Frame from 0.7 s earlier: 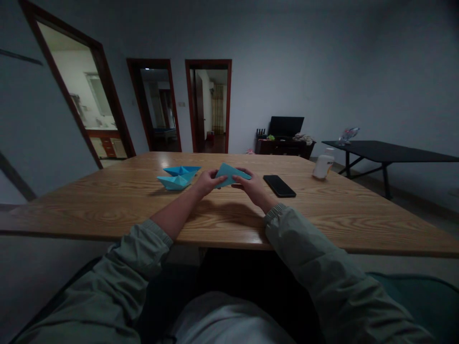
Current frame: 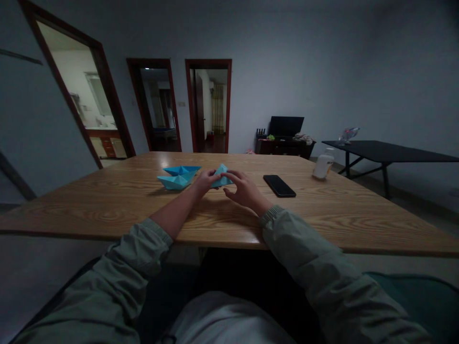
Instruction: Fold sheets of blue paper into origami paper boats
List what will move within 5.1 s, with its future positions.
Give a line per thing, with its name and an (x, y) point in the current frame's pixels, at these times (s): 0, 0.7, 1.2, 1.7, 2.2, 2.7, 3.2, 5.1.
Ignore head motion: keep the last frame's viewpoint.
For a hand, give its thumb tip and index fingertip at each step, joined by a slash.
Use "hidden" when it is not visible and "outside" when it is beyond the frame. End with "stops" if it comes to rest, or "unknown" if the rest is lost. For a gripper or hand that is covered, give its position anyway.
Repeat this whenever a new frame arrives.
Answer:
light blue origami paper boat: (222, 176) (228, 175) (231, 172) (230, 179) (228, 187) (229, 192) (229, 192) (222, 180)
left hand: (223, 175)/(223, 176) (227, 176)/(226, 167) (227, 172)/(225, 164) (229, 182)/(227, 179) (229, 187)/(227, 183) (223, 188)/(223, 187) (220, 190)/(224, 186) (217, 165)/(231, 172)
right hand: (228, 188)/(223, 174) (233, 179)/(231, 166) (242, 170)/(239, 166) (235, 180)/(235, 176) (233, 188)/(232, 182) (238, 183)/(234, 180) (240, 187)/(233, 180) (224, 185)/(216, 179)

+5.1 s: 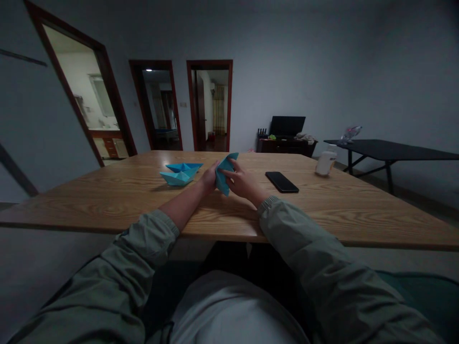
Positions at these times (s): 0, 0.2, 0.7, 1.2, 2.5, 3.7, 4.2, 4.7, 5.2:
right hand: (227, 178)/(219, 172) (223, 183)/(219, 172) (223, 183)/(219, 173) (223, 184)/(217, 174) (221, 183)/(222, 162) (229, 178)/(229, 170) (225, 182)/(225, 166) (223, 181)/(223, 170) (225, 180)/(222, 172)

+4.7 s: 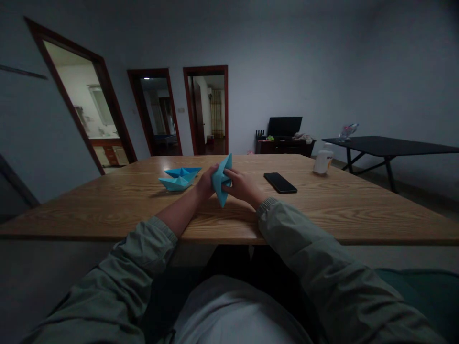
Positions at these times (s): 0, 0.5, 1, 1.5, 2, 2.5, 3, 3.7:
light blue origami paper boat: (222, 180) (221, 179) (220, 178) (220, 179) (220, 178) (212, 168) (223, 168) (202, 153)
left hand: (219, 164)/(224, 169) (222, 167)/(226, 169) (218, 165)/(223, 164) (221, 167)/(226, 165) (220, 166)/(225, 167) (207, 159)/(205, 158) (206, 162)/(205, 162) (185, 156)/(181, 152)
right hand: (221, 185)/(221, 174) (223, 183)/(220, 176) (220, 183)/(219, 171) (222, 180)/(219, 175) (222, 179)/(219, 173) (224, 183)/(224, 180) (240, 169)/(239, 168) (246, 168)/(247, 161)

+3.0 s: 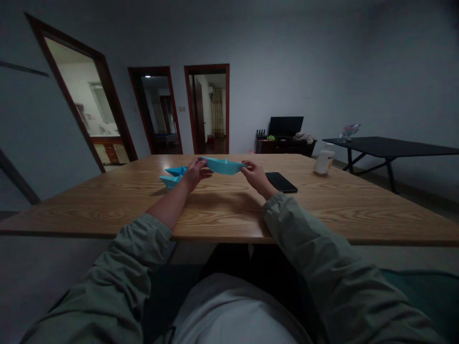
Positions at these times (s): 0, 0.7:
light blue origami paper boat: (224, 166) (203, 152)
left hand: (207, 160)/(206, 161) (186, 154)/(182, 150)
right hand: (241, 168)/(240, 167) (247, 167)/(248, 160)

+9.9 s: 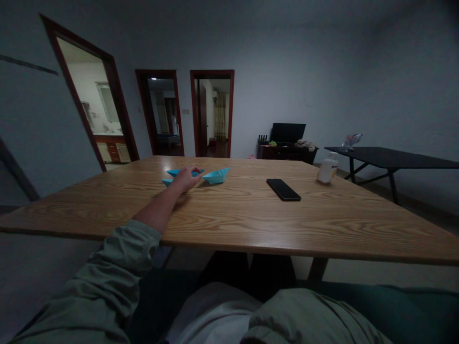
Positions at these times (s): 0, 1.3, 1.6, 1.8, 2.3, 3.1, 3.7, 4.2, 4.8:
light blue origami paper boat: (168, 183) (168, 183) (168, 183) (168, 183) (168, 183) (197, 167) (231, 168) (230, 165) (232, 162)
left hand: (200, 175)/(200, 174) (200, 176)/(200, 174) (201, 176)/(200, 174) (201, 176)/(200, 174) (176, 168)/(174, 165) (189, 171)/(188, 165) (223, 168)/(223, 167) (223, 164)/(221, 160) (229, 170)/(222, 161)

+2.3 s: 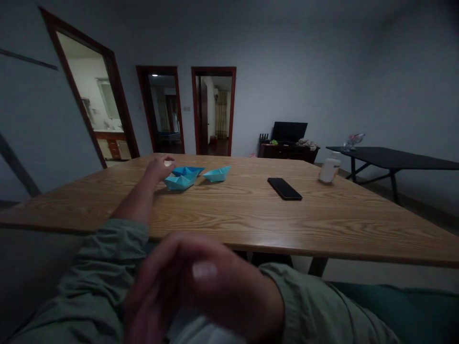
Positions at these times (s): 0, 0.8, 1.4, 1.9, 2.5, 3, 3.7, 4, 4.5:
light blue origami paper boat: (179, 182) (198, 165) (234, 165) (233, 163) (235, 160) (233, 168) (231, 170) (229, 171) (228, 173)
left hand: (176, 166)/(175, 162) (190, 169)/(189, 162) (224, 166)/(225, 165) (224, 162)/(223, 158) (231, 168)/(224, 158) (230, 169)/(228, 170) (232, 172)/(227, 168) (231, 171)/(226, 168) (231, 175)/(226, 168)
right hand: (184, 254)/(158, 263) (239, 176)/(239, 173) (244, 165)/(242, 168) (242, 166)/(239, 169) (243, 163)/(242, 169) (239, 169)/(240, 168) (239, 170)/(239, 170) (238, 172)/(239, 172) (237, 177)/(239, 169)

